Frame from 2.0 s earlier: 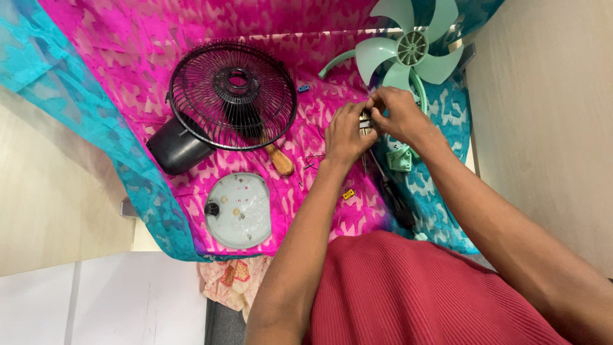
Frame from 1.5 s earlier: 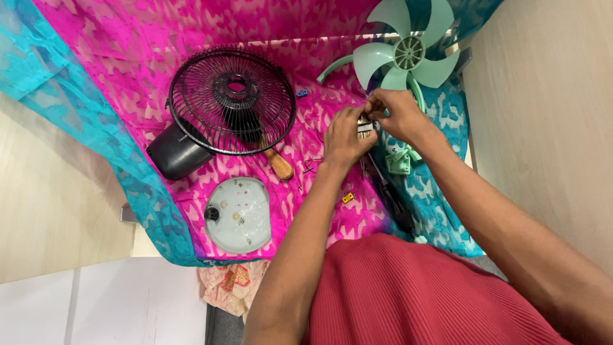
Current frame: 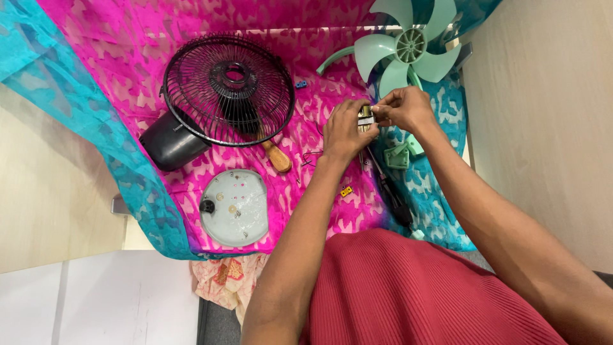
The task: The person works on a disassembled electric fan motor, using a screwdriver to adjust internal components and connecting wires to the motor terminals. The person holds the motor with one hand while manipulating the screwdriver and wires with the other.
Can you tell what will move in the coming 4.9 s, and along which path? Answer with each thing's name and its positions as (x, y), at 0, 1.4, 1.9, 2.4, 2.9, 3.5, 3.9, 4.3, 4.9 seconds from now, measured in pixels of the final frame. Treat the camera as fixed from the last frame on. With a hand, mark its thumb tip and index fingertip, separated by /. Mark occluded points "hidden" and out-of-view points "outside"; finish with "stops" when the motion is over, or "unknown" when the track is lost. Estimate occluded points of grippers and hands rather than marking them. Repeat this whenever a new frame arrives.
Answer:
right hand: (375, 108)/(380, 109) (383, 114)/(373, 107) (384, 107)/(372, 109) (373, 110)/(374, 107) (379, 105)/(381, 95) (378, 107)/(377, 104) (379, 116)/(375, 100) (387, 123)/(382, 105) (387, 116)/(378, 108)

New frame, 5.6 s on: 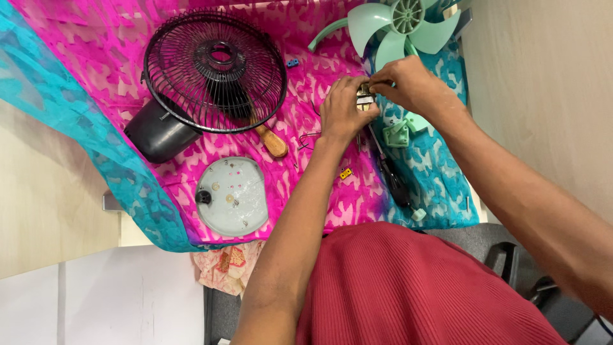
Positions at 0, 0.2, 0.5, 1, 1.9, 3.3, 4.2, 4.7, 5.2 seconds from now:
left hand: (372, 105)/(366, 79) (371, 107)/(366, 81) (371, 107)/(366, 79) (371, 103)/(364, 78) (368, 106)/(362, 81) (371, 109)/(362, 82) (369, 108)/(360, 81) (367, 109)/(359, 90) (369, 107)/(362, 82)

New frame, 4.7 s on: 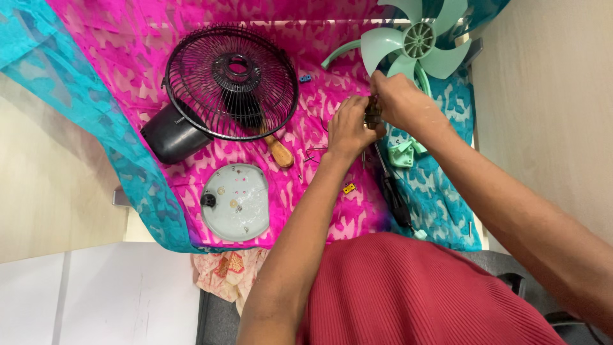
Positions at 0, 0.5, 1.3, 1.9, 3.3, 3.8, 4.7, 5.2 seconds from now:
right hand: (381, 101)/(379, 88) (379, 106)/(382, 101) (384, 111)/(378, 105) (386, 104)/(382, 108) (386, 112)/(384, 106) (385, 108)/(383, 101) (386, 112)/(377, 103) (386, 110)/(395, 104)

